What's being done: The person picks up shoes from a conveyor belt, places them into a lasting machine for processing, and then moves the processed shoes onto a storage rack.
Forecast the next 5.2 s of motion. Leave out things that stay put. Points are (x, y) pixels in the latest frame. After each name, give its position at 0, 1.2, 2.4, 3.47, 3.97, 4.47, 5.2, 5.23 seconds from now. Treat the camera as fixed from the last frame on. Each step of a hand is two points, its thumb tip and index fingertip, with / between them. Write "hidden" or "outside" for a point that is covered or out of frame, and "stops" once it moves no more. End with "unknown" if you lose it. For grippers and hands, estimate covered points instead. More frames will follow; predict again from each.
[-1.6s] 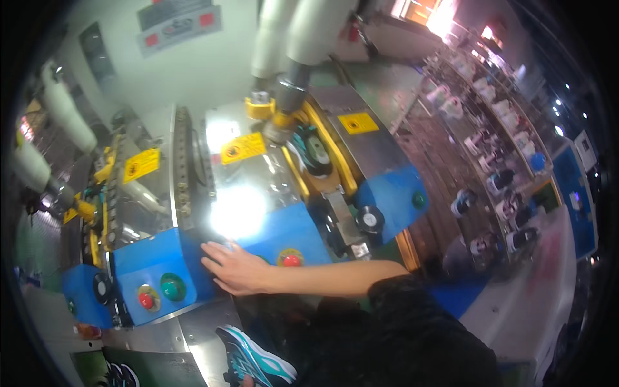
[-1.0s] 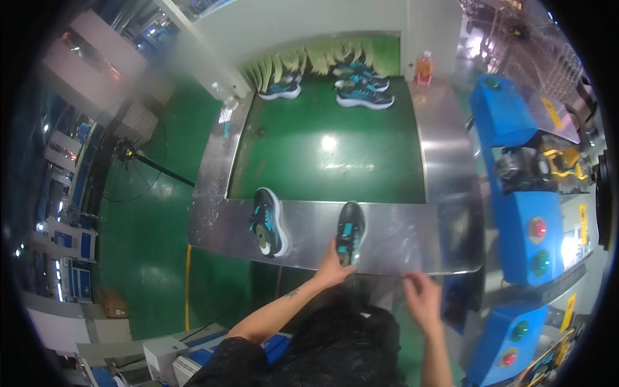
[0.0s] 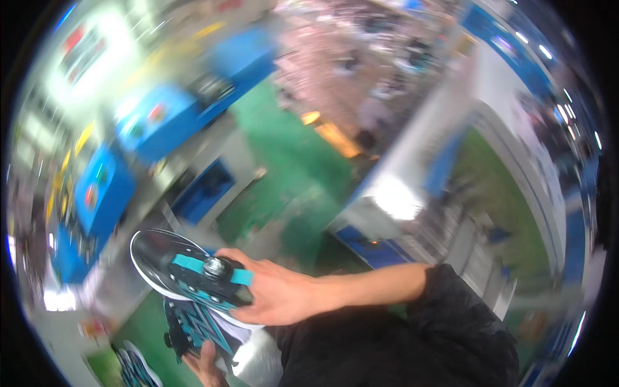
black and teal sneaker: (138, 368) (138, 368) (160, 382) (88, 187) (75, 189) (86, 184) (75, 149) (75, 149)
black and teal sneaker: hidden hidden hidden (85, 186) (62, 206) (132, 336) (121, 275) (124, 274)
left hand: (220, 346)/(190, 330) (305, 308)/(296, 293) outside (86, 198)/(72, 204) (54, 231)/(55, 228) (148, 348)/(149, 350) (131, 308)/(123, 308) (138, 308)/(129, 310)
right hand: (252, 311)/(228, 273) (281, 304)/(269, 299) (178, 371)/(164, 361) (132, 205)/(134, 195) (99, 183)/(108, 184) (85, 184)/(87, 166) (156, 207)/(141, 179) (153, 213)/(140, 185)

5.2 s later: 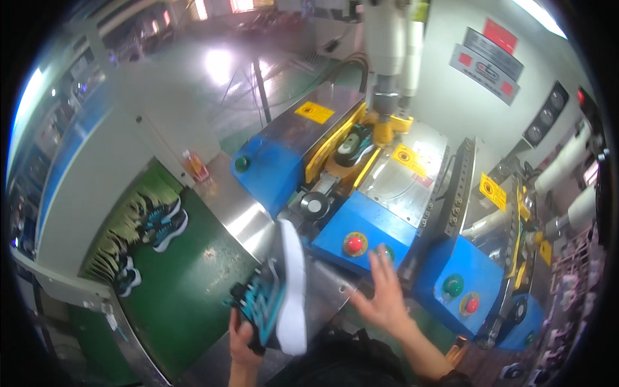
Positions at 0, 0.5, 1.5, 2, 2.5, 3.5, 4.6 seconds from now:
black and teal sneaker: (274, 290) outside outside outside hidden hidden hidden
black and teal sneaker: (127, 279) (127, 279) (127, 279) (127, 279) (127, 279) (127, 279) (246, 339)
left hand: (251, 331)/(242, 304) (307, 381)/(313, 359) outside outside unknown
right hand: (351, 299)/(370, 261) (342, 370)/(315, 376) unknown

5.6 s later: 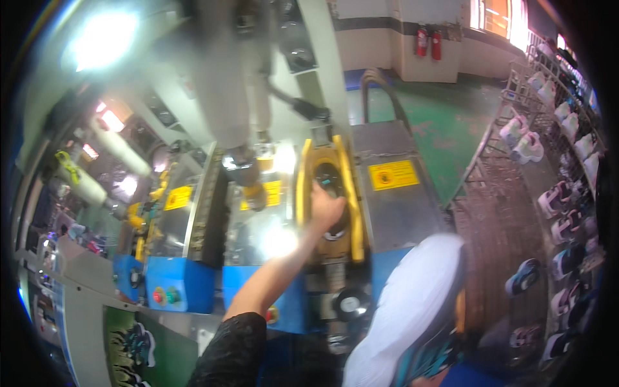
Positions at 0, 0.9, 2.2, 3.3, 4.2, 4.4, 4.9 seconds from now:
black and teal sneaker: (331, 196) (245, 368) (228, 375) (216, 386) (216, 386) (216, 386) hidden
black and teal sneaker: (411, 314) (325, 184) hidden hidden (170, 284) (170, 284) hidden
black and teal sneaker: (144, 344) (144, 344) (144, 344) (152, 357) (176, 378) (197, 347) (185, 304)
left hand: (349, 204)/(322, 186) outside (223, 386)/(216, 383) outside (183, 386)/(184, 368) (176, 319)/(167, 307) (174, 216)/(176, 210)
right hand: (415, 365)/(429, 332) (336, 194)/(349, 180) (238, 370)/(232, 363) (157, 356)/(149, 349) outside/(192, 373) (215, 369)/(225, 348) (197, 327)/(213, 309)

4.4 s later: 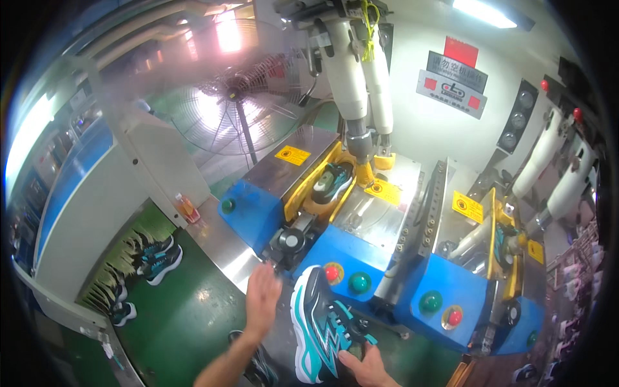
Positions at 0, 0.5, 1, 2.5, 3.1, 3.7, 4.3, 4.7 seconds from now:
black and teal sneaker: (257, 364) hidden hidden hidden (248, 364) outside hidden hidden
black and teal sneaker: (332, 182) (316, 175) (195, 246) (326, 347) outside outside hidden hidden
black and teal sneaker: (327, 327) (333, 276) (331, 190) (323, 186) hidden hidden hidden hidden
left hand: (277, 282)/(262, 262) (306, 170)/(303, 165) (181, 289)/(179, 281) outside/(281, 367) outside/(190, 385) outside/(264, 385) unknown
right hand: (334, 355)/(345, 333) (339, 304)/(354, 289) (326, 180)/(335, 183) (331, 362)/(313, 352) (269, 382)/(288, 365) outside unknown

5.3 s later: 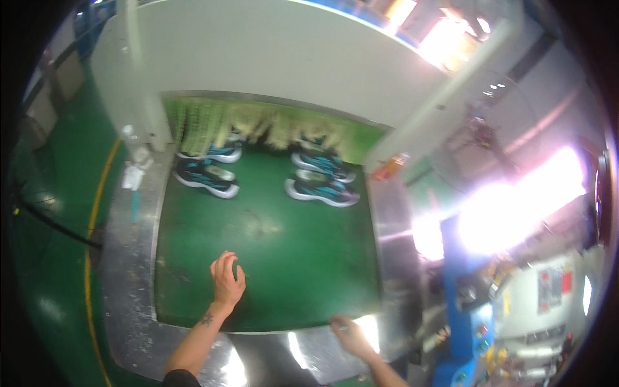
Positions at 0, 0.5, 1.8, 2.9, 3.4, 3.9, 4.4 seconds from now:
black and teal sneaker: (206, 178) (154, 154) outside outside outside hidden hidden
left hand: (229, 264)/(227, 253) (154, 233)/(151, 223) outside outside outside (354, 377)/(347, 374) outside/(337, 365)
right hand: (323, 320)/(326, 311) (166, 160)/(178, 148) outside outside (466, 382)/(470, 385) (446, 377)/(463, 370) outside

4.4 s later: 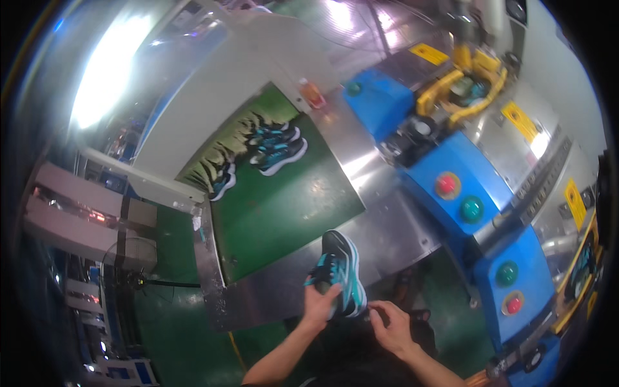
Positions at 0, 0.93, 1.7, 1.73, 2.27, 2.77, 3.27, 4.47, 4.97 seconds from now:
black and teal sneaker: (339, 274) (337, 218) (337, 218) (337, 218) (337, 218) (337, 218) (337, 218) hidden hidden
black and teal sneaker: (468, 92) (468, 92) (468, 92) (468, 92) (468, 92) (488, 80) (318, 127) hidden hidden
black and teal sneaker: (281, 156) (292, 142) (224, 207) (211, 202) (439, 230) (480, 200) (490, 94) (477, 67) (479, 93)
left hand: (341, 280)/(324, 267) (248, 228)/(244, 220) (212, 222)/(240, 213) (200, 224)/(226, 207) (408, 141)/(403, 121) (472, 65)/(472, 61) (294, 147)/(292, 141) (388, 170)/(384, 152) (391, 166)/(382, 151)
right hand: (371, 306)/(372, 297) (296, 143)/(290, 130) (246, 241)/(261, 198) (247, 247)/(280, 199) (420, 293)/(448, 264) (459, 220)/(480, 222) (498, 74)/(503, 83) (382, 107)/(391, 84) (472, 88)/(503, 92)

